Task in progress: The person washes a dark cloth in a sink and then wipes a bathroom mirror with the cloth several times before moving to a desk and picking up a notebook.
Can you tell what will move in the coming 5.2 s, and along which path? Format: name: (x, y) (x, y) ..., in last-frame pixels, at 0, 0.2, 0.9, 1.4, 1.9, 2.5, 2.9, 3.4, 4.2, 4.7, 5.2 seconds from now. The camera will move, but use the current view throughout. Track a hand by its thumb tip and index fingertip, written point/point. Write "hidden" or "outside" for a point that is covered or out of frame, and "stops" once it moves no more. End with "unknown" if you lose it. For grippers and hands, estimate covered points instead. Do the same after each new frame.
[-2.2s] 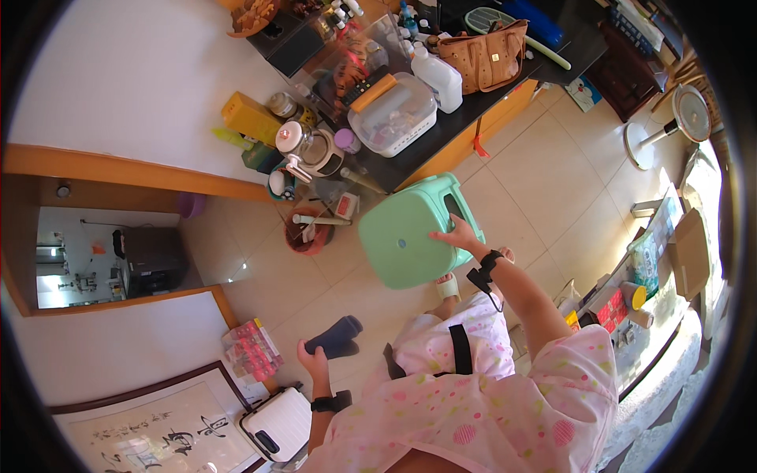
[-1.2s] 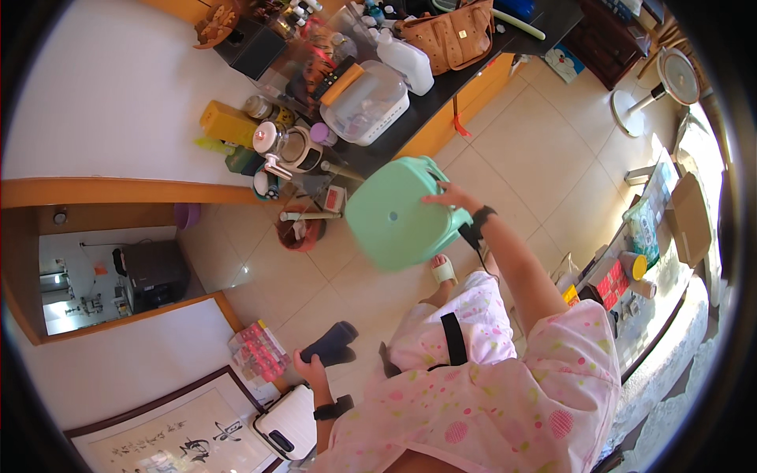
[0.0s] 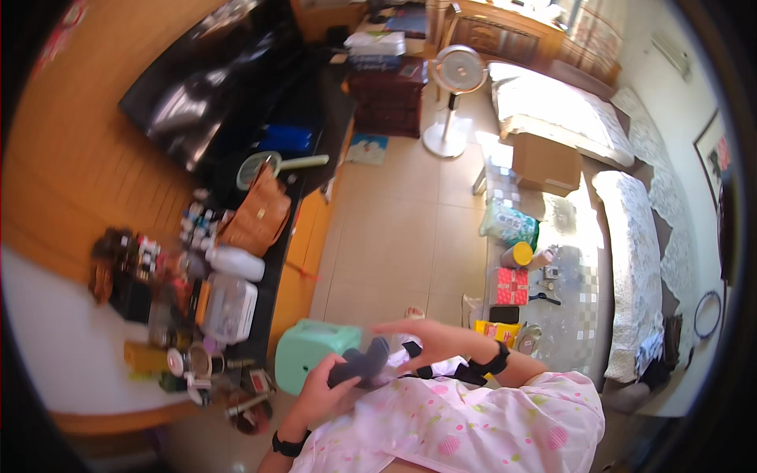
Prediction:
dark navy cloth: (361, 364) (385, 325) (428, 159) (455, 103) (512, 86) (505, 77) (496, 69) (499, 71) (499, 71) (500, 58) (510, 54)
left hand: (358, 377)/(345, 366) (393, 329)/(380, 313) (420, 123)/(415, 110) (444, 71)/(444, 65) (416, 54)/(416, 53) (420, 60)/(420, 58) (379, 68)/(378, 66) (379, 62)/(378, 60) (381, 58)/(381, 54) (391, 39)/(390, 38) (426, 21)/(425, 21)
right hand: (398, 357)/(378, 323) (418, 322)/(406, 303) (459, 139)/(461, 138) (481, 78)/(484, 80) (512, 66)/(515, 68) (507, 58)/(511, 60) (498, 50)/(500, 52) (500, 51)/(502, 53) (501, 50)/(505, 53) (501, 39)/(504, 41) (511, 35)/(514, 37)

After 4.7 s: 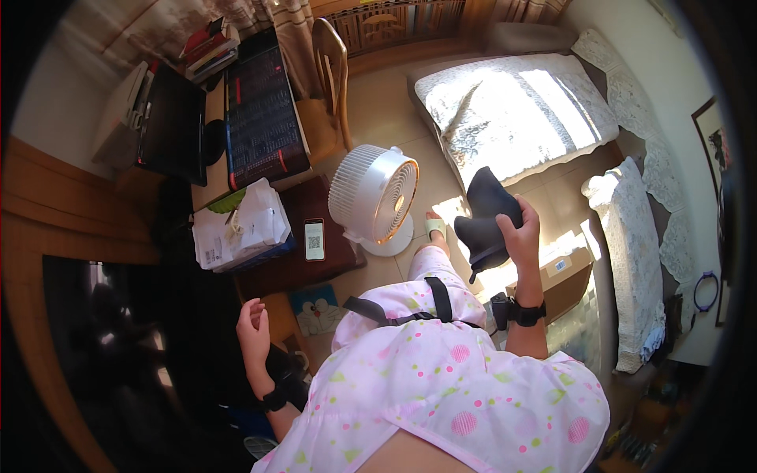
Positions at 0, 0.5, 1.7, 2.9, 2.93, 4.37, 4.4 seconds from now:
dark navy cloth: (486, 220) (480, 134) (438, 61) (257, 117) (256, 118) (252, 112) (252, 112)
red pen: (282, 158) (282, 158) hidden hidden hidden (250, 68) (251, 68)
left hand: (263, 309)/(259, 298) (297, 236)/(292, 227) (392, 113)/(384, 107) (247, 87)/(234, 96) (248, 96)/(232, 105) (354, 94)/(354, 98) (353, 95)/(354, 99)
right hand: (502, 212)/(505, 206) (488, 108)/(489, 101) (451, 32)/(447, 30) outside outside (253, 64)/(247, 64) (255, 65)/(248, 65)

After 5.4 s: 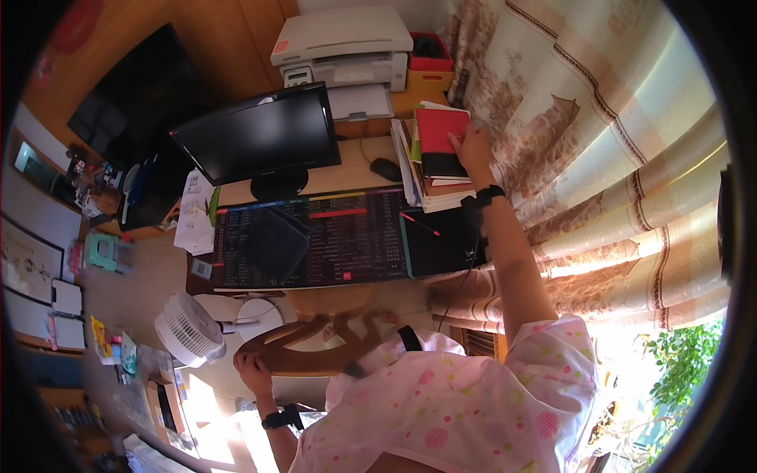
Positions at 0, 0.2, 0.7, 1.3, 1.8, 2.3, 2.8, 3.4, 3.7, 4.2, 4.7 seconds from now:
red and black notebook: (445, 143) (446, 143) (449, 147) (449, 155) (353, 237) (292, 302) (305, 299) (317, 286) (329, 289) (324, 291) (325, 282)
left hand: (256, 356)/(257, 353) (256, 355)/(256, 351) (257, 355)/(258, 351) (258, 354)/(257, 349) (335, 333)/(288, 299) (342, 336)/(325, 310) (328, 334)/(316, 311) (316, 339)/(305, 317) (314, 341)/(305, 318) (337, 329)/(327, 306) (311, 334)/(300, 312)
right hand: (449, 133)/(468, 129) (450, 132)/(468, 130) (461, 128)/(475, 129) (457, 131)/(475, 140) (362, 232)/(365, 222) (310, 354)/(311, 327) (327, 317)/(312, 282) (360, 268)/(344, 244) (371, 264)/(362, 246) (334, 323)/(333, 275) (377, 264)/(368, 243)

